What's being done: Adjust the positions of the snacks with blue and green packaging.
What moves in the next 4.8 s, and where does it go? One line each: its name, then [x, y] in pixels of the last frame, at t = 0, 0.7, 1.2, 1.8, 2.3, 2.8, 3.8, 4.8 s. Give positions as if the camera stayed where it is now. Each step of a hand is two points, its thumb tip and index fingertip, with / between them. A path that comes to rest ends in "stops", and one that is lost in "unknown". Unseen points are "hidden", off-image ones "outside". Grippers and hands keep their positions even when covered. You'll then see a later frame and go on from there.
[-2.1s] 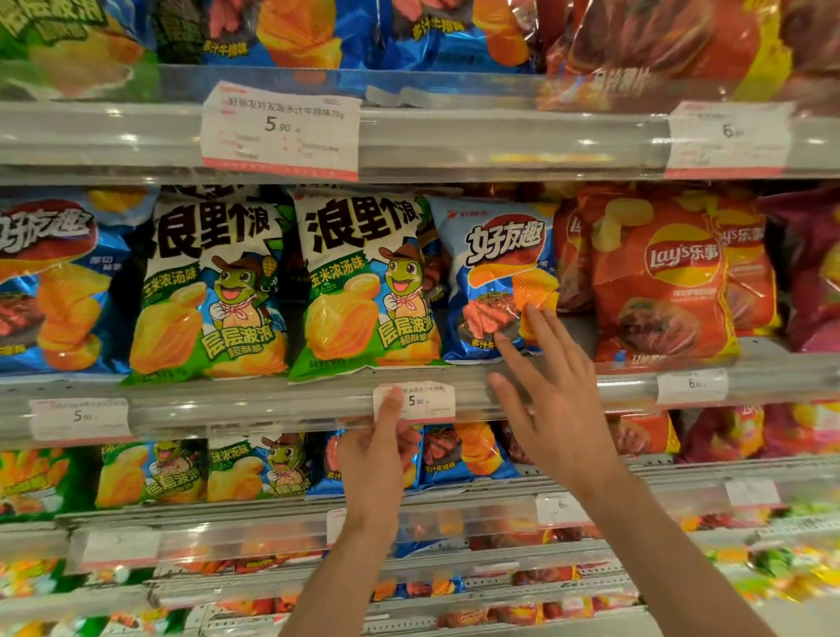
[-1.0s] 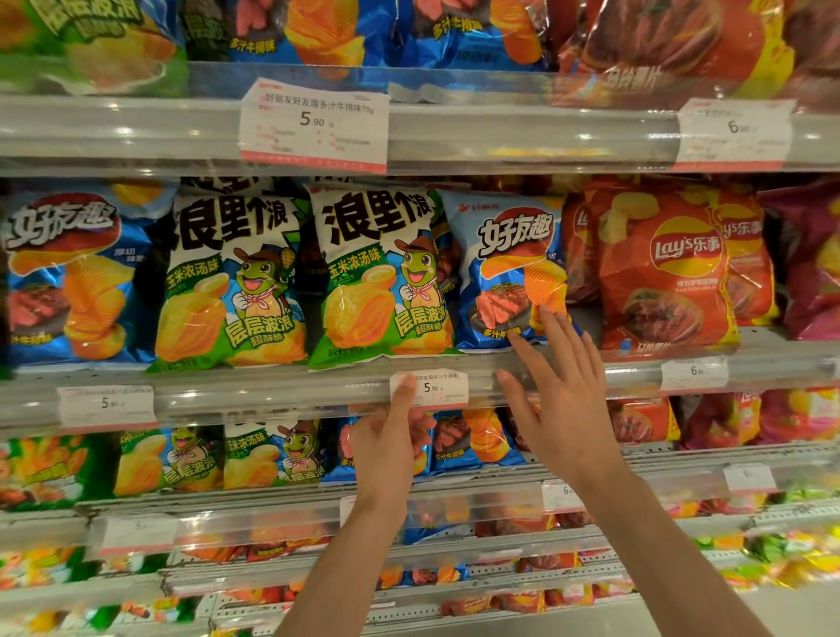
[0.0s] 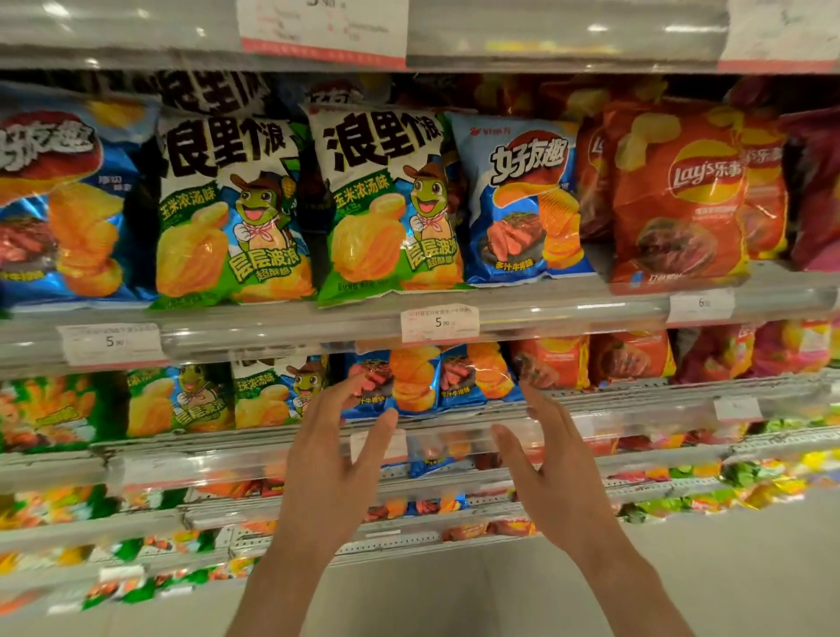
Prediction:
blue chip bag: [68, 204] [68, 204] [68, 204] [68, 204] [68, 204] [73, 207] [57, 211] outside
green and white frog chip bag: [387, 204] [393, 199] [405, 196] [374, 209] [236, 223] [148, 228] [223, 229] [43, 214]
left hand: [390, 413]/[366, 368] [399, 232]/[326, 198] [407, 206]/[331, 157] [351, 219]/[289, 172] [119, 228]/[136, 191] [50, 250]/outside outside outside
right hand: [497, 426]/[518, 375] [497, 281]/[503, 248] [475, 256]/[486, 227] [420, 203]/[418, 194] [244, 220]/[290, 209] [124, 232]/[216, 205] [242, 225]/[286, 205] [69, 230]/[120, 180]

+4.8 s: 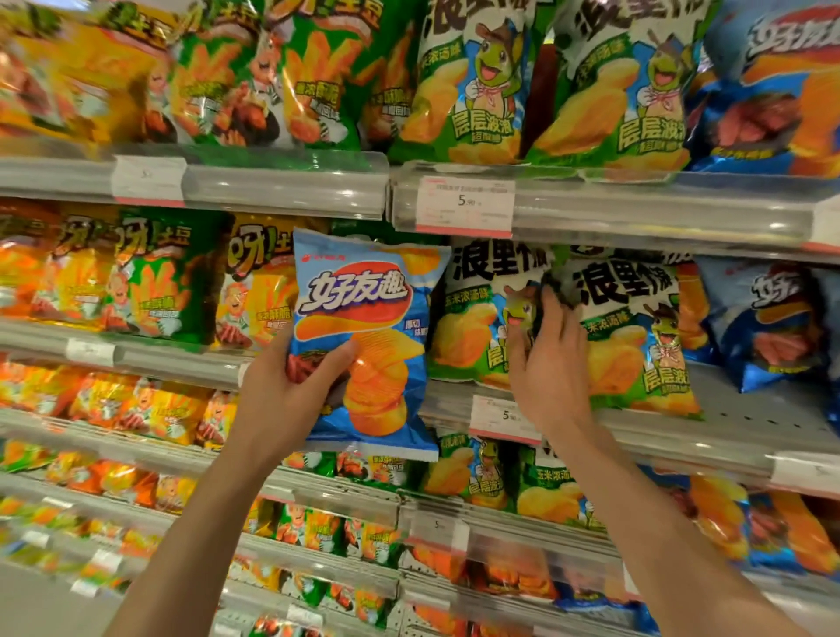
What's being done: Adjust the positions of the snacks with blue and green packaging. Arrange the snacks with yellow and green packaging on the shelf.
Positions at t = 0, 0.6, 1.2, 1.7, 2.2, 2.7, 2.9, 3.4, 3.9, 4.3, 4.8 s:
blue chip bag: [364, 344] [458, 354] [783, 375] [742, 348] [747, 351] [757, 351] [762, 346] [762, 346] [762, 346] [762, 346] hidden
green and white frog chip bag: [486, 313] [509, 315] stops
left hand: [350, 346]/[343, 345] [442, 356]/[440, 344] [795, 373]/[752, 322] [742, 343]/[720, 303] [676, 357]/[645, 307] [684, 374]/[651, 326] [703, 447]/[666, 390] [613, 551]/[590, 491] [390, 563]/[392, 516] [369, 484]/[375, 451] [328, 449]/[337, 425]
right hand: [515, 329]/[547, 297] [530, 366]/[528, 331] outside [838, 353]/[831, 342] [763, 368]/[774, 326] [789, 396]/[816, 349] [809, 474]/[834, 421] [727, 607]/[726, 548] [465, 605]/[482, 557] [433, 530]/[456, 497] [392, 485]/[416, 467]

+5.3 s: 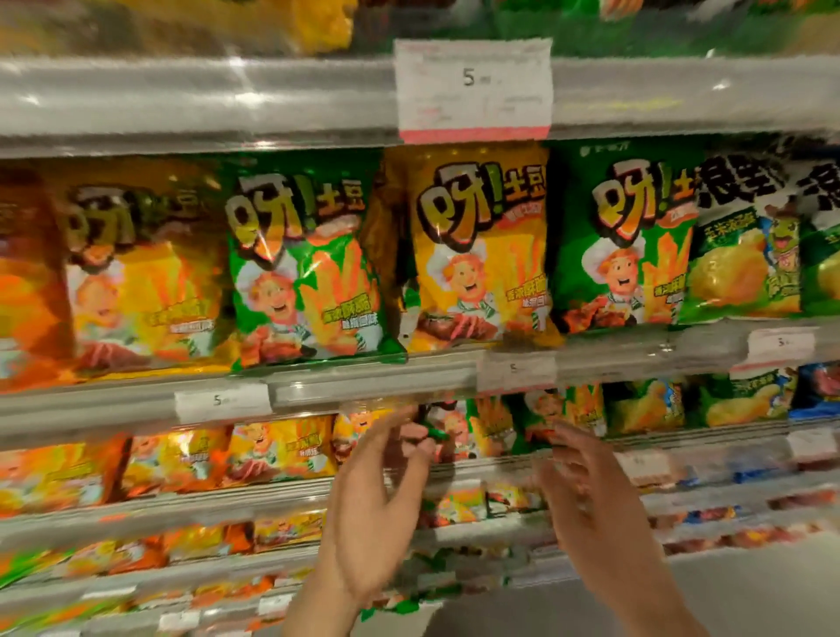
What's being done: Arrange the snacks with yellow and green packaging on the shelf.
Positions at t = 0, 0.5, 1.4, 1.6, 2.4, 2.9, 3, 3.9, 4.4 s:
yellow potato stick bag: [475, 250] [475, 250] [468, 248] [462, 248] [442, 303] [153, 325] [114, 324] [113, 311] [328, 261]
green potato stick bag: [308, 259] [308, 259] [308, 259] [308, 259] [308, 259] [308, 259] [308, 259] [367, 251] [514, 265]
left hand: [424, 441]/[422, 409] [458, 322]/[426, 264] [465, 299]/[411, 229] [462, 305]/[402, 233] [429, 347]/[362, 272] [67, 387]/[48, 309] [42, 382]/[12, 328] [28, 364]/[24, 315] [301, 271]/[253, 225]
right hand: [538, 464]/[543, 420] [515, 315]/[551, 269] [518, 278]/[532, 249] [516, 272]/[521, 245] [501, 355]/[503, 318] [185, 399]/[240, 340] [206, 352]/[257, 309] [291, 266]/[411, 189] [467, 290]/[586, 203]

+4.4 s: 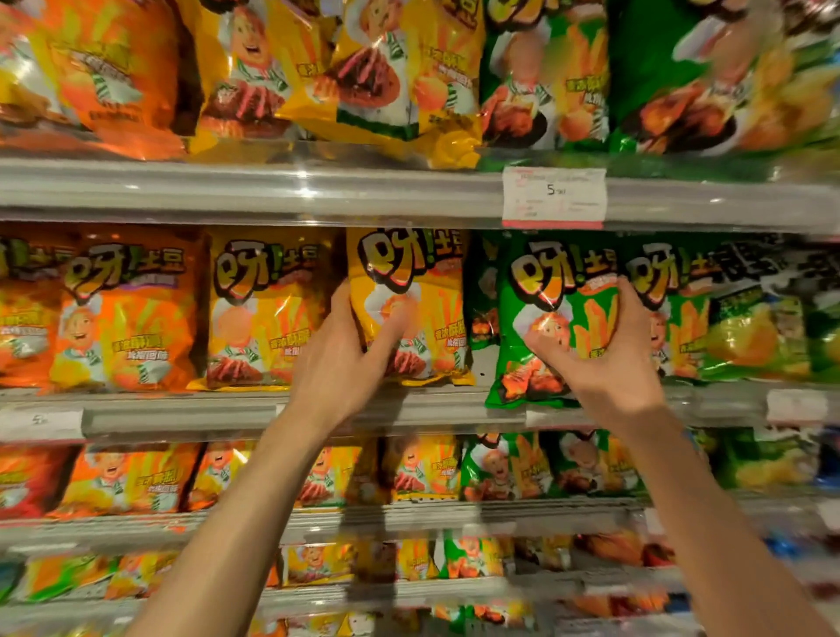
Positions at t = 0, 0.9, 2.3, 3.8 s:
yellow potato stick bag: [409, 306] [400, 308] [396, 308] [389, 310]
green potato stick bag: [560, 318] [537, 306] [526, 307] [515, 310]
left hand: [402, 310]/[361, 275] [444, 338]/[400, 279] [389, 340]/[380, 299] [311, 411]/[306, 468]
right hand: [528, 333]/[621, 273] [498, 319]/[589, 270] [485, 319]/[523, 284] [478, 353]/[505, 304]

